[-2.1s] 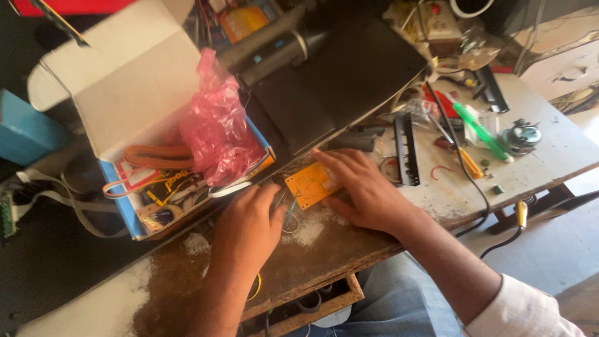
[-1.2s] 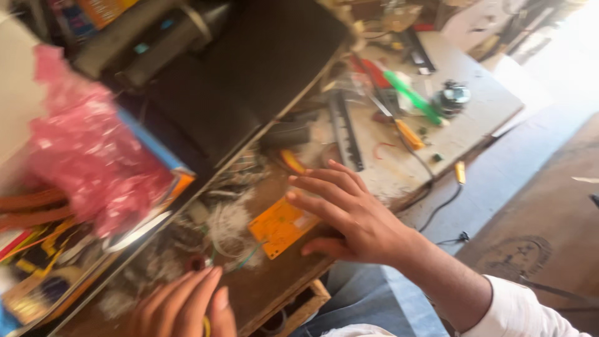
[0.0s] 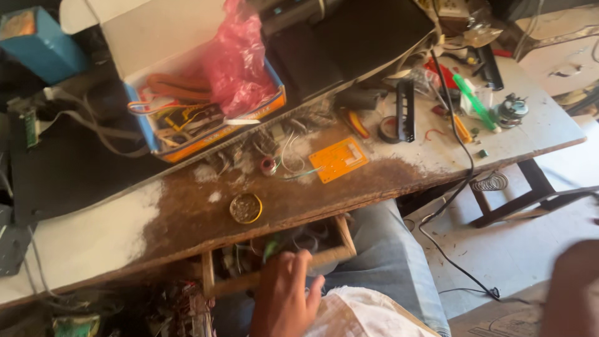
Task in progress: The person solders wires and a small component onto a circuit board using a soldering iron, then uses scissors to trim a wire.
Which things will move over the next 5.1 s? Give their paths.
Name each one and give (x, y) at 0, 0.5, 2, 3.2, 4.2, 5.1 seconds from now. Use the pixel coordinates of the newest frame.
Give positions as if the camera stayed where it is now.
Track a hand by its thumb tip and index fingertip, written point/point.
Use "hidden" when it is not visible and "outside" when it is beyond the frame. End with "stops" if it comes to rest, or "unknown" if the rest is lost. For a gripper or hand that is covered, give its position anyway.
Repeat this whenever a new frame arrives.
yellow soldering iron: (512, 199) (520, 219) (475, 166) (581, 204) (533, 149) (488, 141)
wooden drawer: (279, 257) (302, 254) stops
small round yellow tin: (245, 208) (245, 208) (404, 151) stops
thin white wire: (292, 154) (292, 154) (292, 154) (292, 154) (292, 154) (303, 126)
right hand: (551, 218)/(544, 215) (556, 229)/(548, 221) (465, 174)/(515, 163) outside/(581, 179) (546, 171)/(549, 161) (503, 148)/(524, 142)

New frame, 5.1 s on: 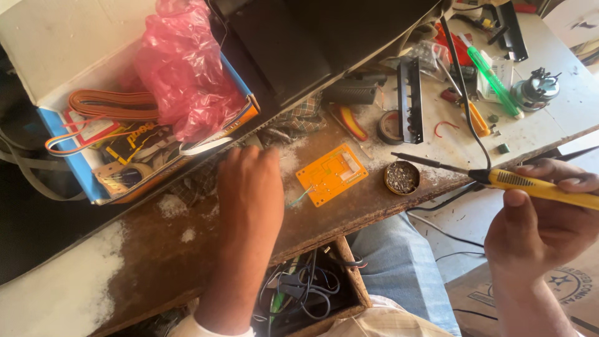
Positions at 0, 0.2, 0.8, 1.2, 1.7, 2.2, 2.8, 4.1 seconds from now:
yellow soldering iron: (510, 180) (510, 179) (508, 193) (505, 195) (503, 195) (512, 195) (516, 197) (524, 179)
thin white wire: (272, 155) (273, 148) (305, 213) (311, 275) (307, 310) (327, 268) (332, 255) (334, 253)
left hand: (269, 161)/(271, 159) (273, 163)/(276, 164) (292, 217)/(292, 206) (303, 242)/(296, 229) (305, 260)/(301, 250) (326, 236)/(320, 226) (341, 219)/(339, 209) (338, 223)/(338, 212)
right hand: (530, 188)/(561, 184) (529, 188)/(560, 185) (526, 204)/(558, 204) (523, 210)/(552, 204) (520, 211)/(547, 201) (529, 205)/(568, 201) (528, 201)/(587, 192) (543, 183)/(582, 171)

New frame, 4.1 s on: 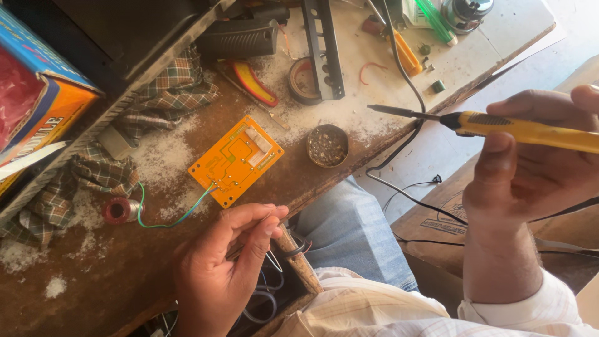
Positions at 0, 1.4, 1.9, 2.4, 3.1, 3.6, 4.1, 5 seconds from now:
yellow soldering iron: (487, 124) (401, 93) (241, 74) (253, 87) (237, 98) (235, 97) (232, 99) (216, 102)
thin white wire: (273, 259) (190, 204) (181, 197) (180, 179) stops
left hand: (270, 223)/(267, 209) (185, 218)/(178, 214) (173, 208)/(169, 189) (182, 186)/(167, 180) (179, 184)/(172, 175) stops
right hand: (509, 128)/(557, 104) (453, 96)/(428, 84) (279, 59)/(253, 28) (257, 72)/(242, 51) (249, 80)/(235, 57) (245, 73)/(232, 53) (245, 79)/(231, 56) (226, 82)/(216, 61)

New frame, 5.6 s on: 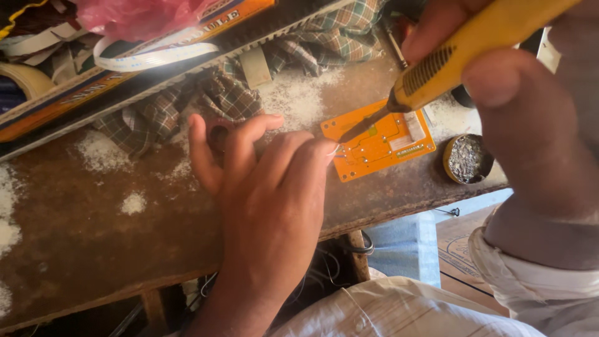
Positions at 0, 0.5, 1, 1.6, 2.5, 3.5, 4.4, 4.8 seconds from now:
yellow soldering iron: (432, 75) (445, 74) outside outside outside outside outside outside
thin white wire: (336, 150) (332, 150) (319, 154) (270, 133) (257, 131) (304, 142) (295, 146) (277, 167)
left hand: (328, 154)/(327, 150) (328, 156)/(327, 151) (336, 156)/(337, 151) (326, 150)/(323, 146) (313, 151)/(315, 141) (379, 179)/(384, 168) (379, 182)/(383, 169) (383, 203)/(378, 170)
right hand: (491, 84)/(425, 61) (504, 62)/(462, 52) outside outside outside outside outside outside

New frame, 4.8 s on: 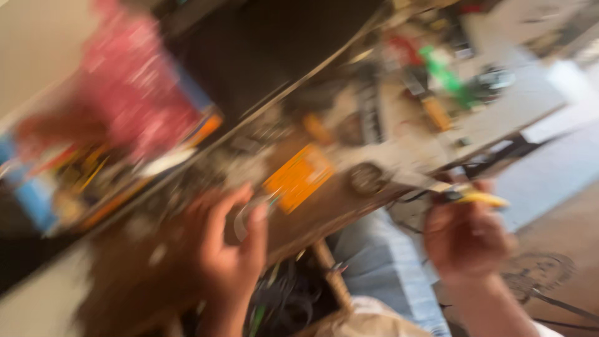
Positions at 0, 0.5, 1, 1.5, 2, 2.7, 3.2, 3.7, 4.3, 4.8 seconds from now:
yellow soldering iron: (454, 194) (437, 207) outside outside outside outside (260, 322) (267, 314) (272, 312) (259, 327)
thin white wire: (245, 217) (259, 223) stops
gray-handled scissors: (281, 291) (281, 291) (281, 291) hidden hidden (362, 319) (383, 295) (354, 279) (353, 288) (354, 293)
left hand: (260, 205)/(243, 189) outside outside outside/(244, 332) outside outside (274, 329)/(265, 307) (280, 319)/(275, 296) (286, 319)/(280, 302) (282, 322)/(278, 303)
right hand: (478, 211)/(477, 197) (469, 251)/(468, 227) outside outside/(289, 319) (353, 327)/(328, 299) outside outside/(358, 294) (356, 327)/(352, 256) (360, 326)/(355, 260) (367, 336)/(349, 264)

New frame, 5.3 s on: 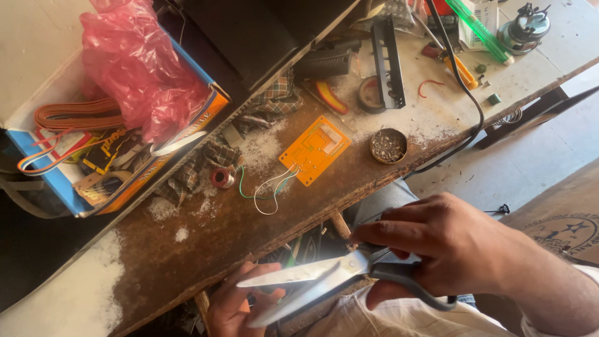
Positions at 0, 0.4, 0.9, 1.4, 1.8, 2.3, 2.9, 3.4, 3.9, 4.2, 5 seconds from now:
yellow soldering iron: (249, 300) (257, 292) (247, 303) (247, 313) (258, 307) (241, 312) (212, 319) (369, 220) (511, 110) (438, 101) (416, 98)
gray-handled scissors: (354, 265) (337, 237) (340, 263) (348, 266) (356, 262) (330, 261) (299, 271) stops
left hand: (279, 293)/(273, 268) (273, 293)/(266, 273) (275, 303)/(270, 294) (278, 309)/(277, 281) (275, 311)/(273, 279) outside/(232, 321) (248, 333)/(253, 293) (368, 247)/(401, 217) (238, 213)/(237, 204) (236, 189)/(224, 193) (266, 211)/(261, 206)
right hand: (376, 302)/(358, 241) (339, 316)/(315, 221) (347, 320)/(318, 237) (360, 316)/(322, 235) (370, 300)/(345, 238) (357, 290)/(326, 234) (375, 335)/(350, 315) (424, 270)/(440, 225) (507, 145)/(523, 130) (424, 140)/(440, 126) (370, 151)/(405, 127)

